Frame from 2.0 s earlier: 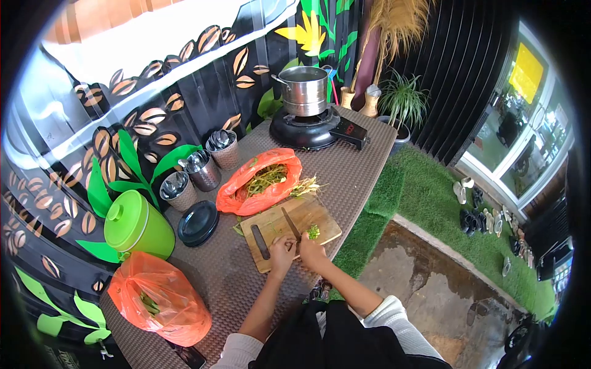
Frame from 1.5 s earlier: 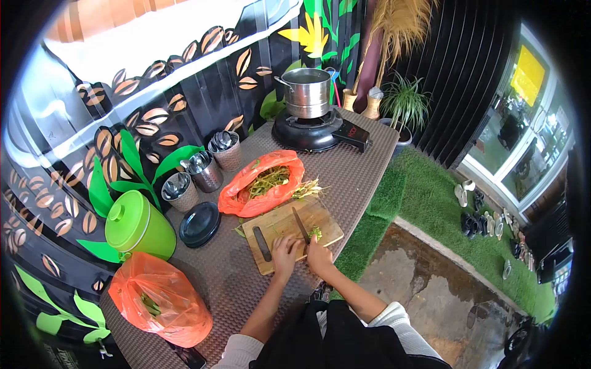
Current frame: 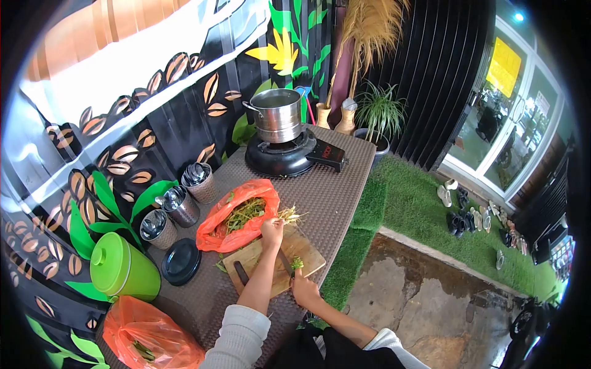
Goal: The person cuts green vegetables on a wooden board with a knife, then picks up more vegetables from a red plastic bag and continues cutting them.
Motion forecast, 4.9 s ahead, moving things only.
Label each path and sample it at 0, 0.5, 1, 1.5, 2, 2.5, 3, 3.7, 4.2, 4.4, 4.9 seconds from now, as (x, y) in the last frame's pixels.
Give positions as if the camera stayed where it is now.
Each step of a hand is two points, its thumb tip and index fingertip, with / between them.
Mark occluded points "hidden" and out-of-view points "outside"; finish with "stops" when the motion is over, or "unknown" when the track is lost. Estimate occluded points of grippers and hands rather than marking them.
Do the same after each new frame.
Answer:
short green vegetable stalk: hidden hidden (274, 230) (274, 229) (268, 231) (256, 268) (263, 269) (279, 274) stops
left hand: (283, 217)/(281, 217) (277, 227)/(274, 226) (273, 231)/(274, 227) (274, 232)/(278, 225) (266, 233)/(269, 229) (259, 265)/(258, 262) (265, 269)/(265, 266) (280, 272)/(279, 271) stops

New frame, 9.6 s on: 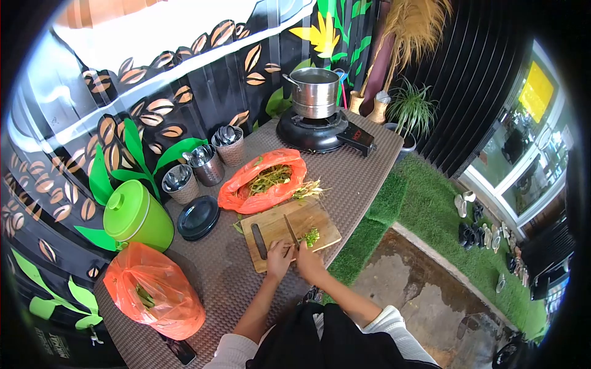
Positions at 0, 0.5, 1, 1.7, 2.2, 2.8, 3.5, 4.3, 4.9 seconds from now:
kitchen knife with black handle: (294, 235) (290, 234) (289, 233) (298, 231) (297, 230) (297, 230) (297, 225) (310, 225) (288, 231)
short green vegetable stalk: (289, 247) (287, 248) (284, 248) (278, 202) hidden hidden hidden hidden hidden
bunch of leafy green stalks: hidden hidden hidden hidden (280, 174) (282, 174) (258, 171) (275, 225) (291, 240)
left hand: (291, 245)/(289, 242) (291, 245)/(287, 241) (289, 244)/(285, 241) (279, 201)/(280, 196) (273, 174)/(276, 168) (280, 171)/(279, 170) (250, 162)/(250, 159) (266, 212)/(272, 210) (290, 225)/(295, 222)
right hand: (300, 253)/(304, 248) (297, 254)/(302, 249) (294, 250)/(301, 247) (301, 248)/(309, 239) (302, 249)/(308, 243) (301, 248)/(308, 246) (302, 241)/(309, 237) (316, 241)/(322, 238) (300, 244)/(303, 235)

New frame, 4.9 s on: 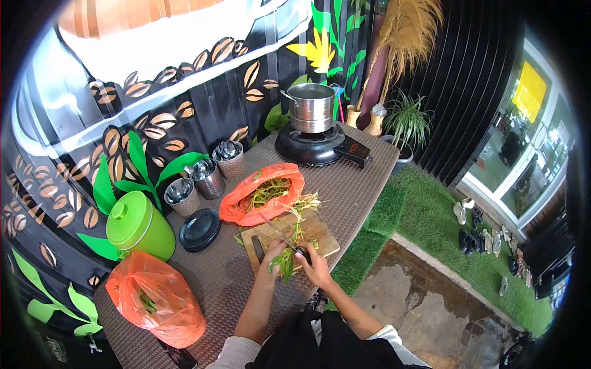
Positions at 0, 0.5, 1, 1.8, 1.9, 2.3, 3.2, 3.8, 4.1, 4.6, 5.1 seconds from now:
kitchen knife with black handle: (287, 240) (291, 231) (287, 234) (288, 217) (288, 214) (289, 201) (313, 188) (287, 213) (287, 210) (292, 205) (309, 191)
bunch of leafy green stalks: (290, 249) (291, 249) (287, 251) (290, 245) (289, 244) (288, 231) (283, 227) (286, 234) (290, 235) (293, 233) (285, 224)
left hand: (289, 235)/(294, 232) (293, 235)/(298, 234) (292, 235)/(294, 236) (294, 225)/(298, 226) (294, 222)/(296, 224) (291, 213)/(292, 212) (283, 208)/(284, 208) (284, 217)/(283, 212) (289, 221)/(288, 216) (295, 218)/(293, 211) (284, 204)/(281, 201)
right hand: (299, 252)/(302, 245) (306, 245)/(311, 230) (304, 245)/(305, 224) (303, 232)/(303, 216) (303, 228)/(303, 213) (304, 215)/(301, 202) (318, 190)/(316, 191) (300, 227)/(304, 212) (299, 227)/(304, 211) (300, 222)/(304, 209) (311, 193)/(307, 199)

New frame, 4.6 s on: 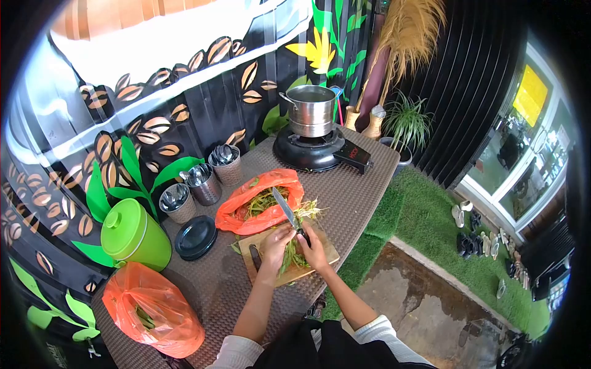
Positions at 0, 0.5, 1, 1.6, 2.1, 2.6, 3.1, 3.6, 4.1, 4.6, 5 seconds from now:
kitchen knife with black handle: (291, 216) (309, 200) (312, 194) (282, 227) (285, 227) (289, 200) (311, 197) (321, 196) (295, 223) (300, 224) (297, 229)
bunch of leafy green stalks: (292, 244) (284, 235) (276, 242) (276, 254) (278, 254) (283, 229) (284, 228) (281, 236) (285, 244) (289, 242) (289, 239)
left hand: (294, 230)/(292, 222) (282, 214)/(280, 211) (278, 223)/(281, 222) (276, 239)/(286, 234) (283, 237)/(289, 234) (282, 211)/(286, 208) (278, 205)/(279, 203) (281, 221)/(280, 218) (286, 226)/(286, 223) stops
right hand: (299, 234)/(303, 220) (311, 202)/(306, 208) (319, 208)/(319, 212) (296, 243)/(298, 224) (301, 238)/(303, 224) (301, 210)/(302, 198) (312, 206)/(317, 212) (320, 212)/(322, 216) (305, 233)/(300, 226) (308, 233)/(304, 223) (303, 237)/(302, 225)

